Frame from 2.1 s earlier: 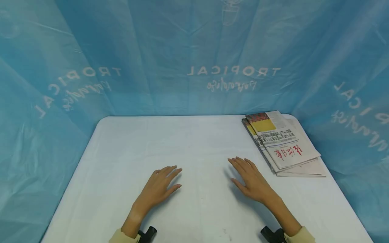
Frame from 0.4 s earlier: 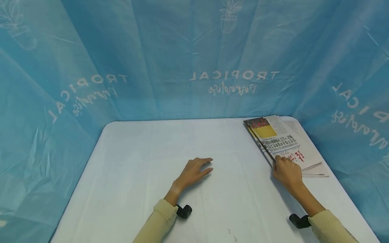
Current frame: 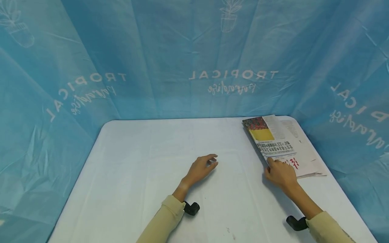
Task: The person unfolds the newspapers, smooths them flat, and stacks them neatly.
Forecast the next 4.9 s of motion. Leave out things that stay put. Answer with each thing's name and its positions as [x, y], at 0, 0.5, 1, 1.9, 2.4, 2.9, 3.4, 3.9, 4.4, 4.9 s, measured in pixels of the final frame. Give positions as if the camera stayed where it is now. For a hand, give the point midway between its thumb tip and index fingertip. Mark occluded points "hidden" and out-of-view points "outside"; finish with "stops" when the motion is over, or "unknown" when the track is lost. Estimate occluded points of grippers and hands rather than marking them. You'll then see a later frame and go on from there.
newspaper with red masthead and yellow picture: [275, 145] [265, 156] [242, 160] [222, 165] [212, 171] [207, 171] [203, 174] [199, 176] stops
left hand: [219, 160] [218, 157] [215, 155] [201, 158] [193, 163] [188, 162] [183, 165] [179, 168] [179, 169] [184, 175]
right hand: [270, 166] [255, 177] [234, 181] [208, 189] [208, 187] [213, 187] [210, 190] [209, 192] [214, 192] [216, 193]

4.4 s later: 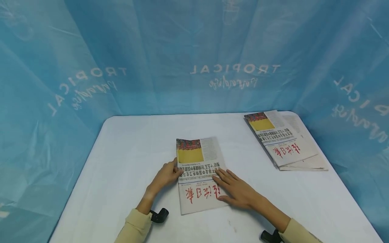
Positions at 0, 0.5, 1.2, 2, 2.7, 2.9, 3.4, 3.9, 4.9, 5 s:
left hand: [180, 164] [185, 171] [199, 197] [195, 189] [191, 185] [191, 185] [187, 181] [178, 179] [197, 190] [201, 191]
right hand: [216, 187] [218, 188] [218, 186] [220, 183] [231, 170] [227, 173] [222, 174] [223, 174] [215, 173] [214, 173]

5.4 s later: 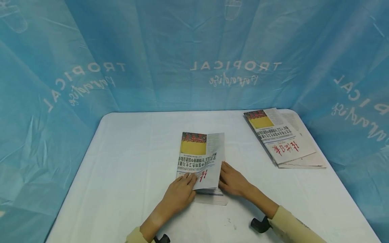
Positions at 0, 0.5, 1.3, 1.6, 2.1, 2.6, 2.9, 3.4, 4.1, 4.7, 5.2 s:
newspaper with red masthead and yellow picture: [201, 165] [192, 167] [186, 164] [187, 165] [197, 169] [200, 169] [200, 169] [200, 172] [200, 176] [200, 170] [200, 171]
left hand: [196, 183] [174, 183] [157, 183] [146, 176] [144, 173] [151, 166] [160, 169] [160, 171] [159, 164] [150, 147] [157, 150]
right hand: [214, 173] [217, 172] [225, 172] [227, 172] [237, 174] [240, 174] [240, 175] [246, 171] [240, 161] [248, 148] [247, 149]

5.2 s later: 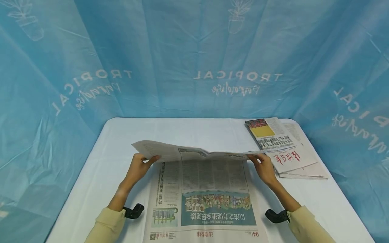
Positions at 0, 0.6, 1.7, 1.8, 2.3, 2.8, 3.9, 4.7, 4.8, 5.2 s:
newspaper with red masthead and yellow picture: [202, 177] [203, 169] [201, 167] [201, 167] [201, 167] [202, 169] stops
left hand: [160, 155] [163, 157] [160, 160] [160, 160] [159, 163] [159, 162] [158, 158] [218, 146] [224, 144] [233, 146]
right hand: [249, 156] [242, 156] [243, 161] [243, 161] [243, 161] [243, 166] [245, 176] [245, 178] stops

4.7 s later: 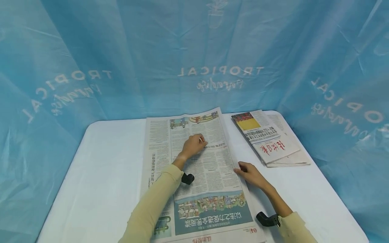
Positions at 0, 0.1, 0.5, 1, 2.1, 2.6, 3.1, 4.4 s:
left hand: [206, 143] [212, 140] [222, 142] [225, 144] [221, 145] [217, 144] [210, 144] [165, 148]

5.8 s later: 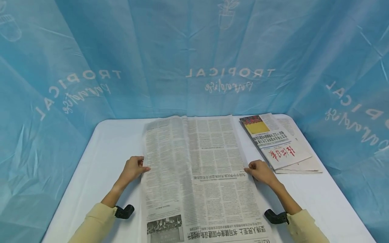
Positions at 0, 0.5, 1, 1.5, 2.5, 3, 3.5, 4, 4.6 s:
newspaper with red masthead and yellow picture: [196, 172] [190, 173] [176, 174] [173, 175] [169, 171] stops
left hand: [149, 164] [136, 167] [119, 168] [105, 168] [74, 163] [79, 164] stops
right hand: [250, 171] [256, 170] [262, 168] [265, 168] [266, 169] [266, 168] [266, 169] [266, 170] [268, 172]

